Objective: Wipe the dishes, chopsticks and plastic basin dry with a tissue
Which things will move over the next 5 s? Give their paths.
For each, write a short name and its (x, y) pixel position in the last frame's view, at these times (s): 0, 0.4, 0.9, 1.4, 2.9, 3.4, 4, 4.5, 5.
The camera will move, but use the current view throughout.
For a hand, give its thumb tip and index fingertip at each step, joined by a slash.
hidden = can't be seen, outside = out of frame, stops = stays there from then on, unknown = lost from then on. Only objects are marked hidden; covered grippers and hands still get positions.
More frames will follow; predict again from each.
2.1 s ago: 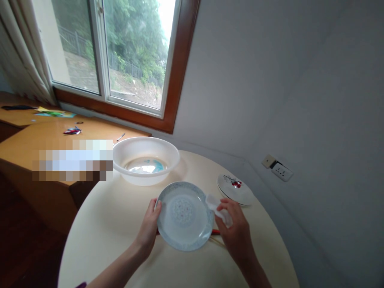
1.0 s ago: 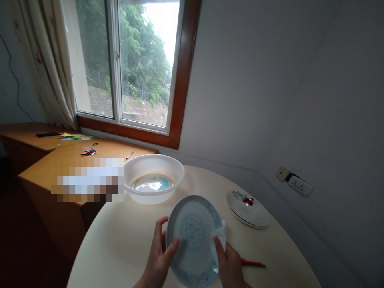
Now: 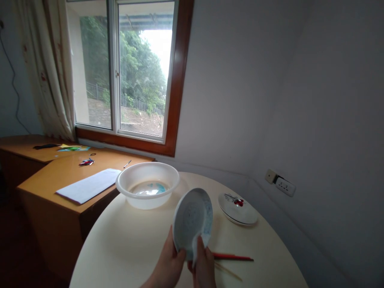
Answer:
blue patterned plate: (193, 223) (187, 219) (185, 220) (180, 233) (189, 260) (189, 259) (180, 242) (176, 238) (175, 234)
white tissue: (197, 244) (197, 239) (195, 240) (202, 239) (183, 210) (178, 205) (212, 206) (206, 202) (196, 213)
left hand: (187, 245)/(187, 224) (176, 238)/(165, 205) (173, 232)/(162, 200) (152, 232)/(172, 201) (176, 224)/(179, 218) (175, 223)/(178, 223) (171, 225)/(179, 229) stops
right hand: (200, 234)/(193, 245) (199, 228)/(192, 238) (198, 227)/(191, 241) (200, 226)/(198, 240) (182, 220)/(189, 213) (177, 208)/(185, 210) (217, 197)/(210, 200) (216, 194)/(203, 190) (196, 206)/(190, 192)

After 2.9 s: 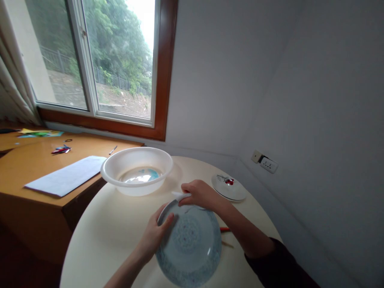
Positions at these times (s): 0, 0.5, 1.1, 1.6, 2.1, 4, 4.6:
blue patterned plate: (189, 242) (190, 242) (178, 225) (174, 222) (174, 221) (180, 241) (177, 223)
white tissue: (181, 195) (176, 191) (212, 190) (205, 187) (197, 199) hidden (203, 235)
left hand: (174, 210)/(176, 204) (173, 209)/(175, 208) (168, 210)/(176, 212) (168, 210)/(177, 212) (169, 210)/(177, 212) (172, 210)/(172, 210) (161, 204)/(161, 208)
right hand: (180, 205)/(186, 197) (175, 194)/(183, 195) (218, 181)/(209, 184) (215, 178)/(202, 174) (197, 193)/(188, 178) unknown

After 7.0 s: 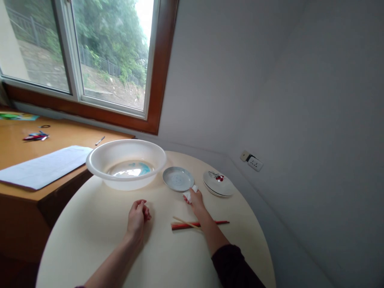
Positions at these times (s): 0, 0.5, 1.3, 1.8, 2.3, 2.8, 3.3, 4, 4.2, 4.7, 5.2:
white tissue: (190, 194) (209, 199) (215, 192) (217, 194) stops
left hand: (147, 201)/(145, 202) (151, 203)/(149, 205) (152, 203)/(150, 204) (159, 193)/(158, 196) (166, 192)/(166, 196) stops
right hand: (190, 187)/(188, 189) (211, 188)/(208, 189) (212, 190)/(211, 190) (213, 189)/(214, 192) (212, 190)/(215, 194) stops

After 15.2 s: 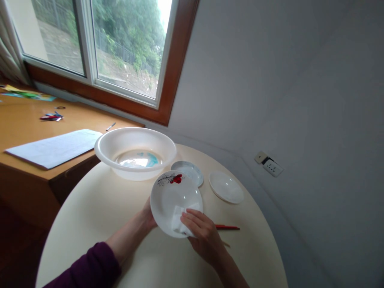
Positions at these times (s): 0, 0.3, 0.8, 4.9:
white tissue: (182, 219) (185, 214) (191, 222) (189, 227)
white dish with red flowers: (176, 203) (184, 198) (184, 204) (182, 206)
left hand: (169, 186)/(182, 188) (165, 187)/(186, 187) (168, 187)/(186, 191) (168, 193)/(186, 196)
right hand: (186, 228)/(178, 220) (190, 222)/(183, 215) (193, 226)/(190, 220) (190, 235)/(190, 227)

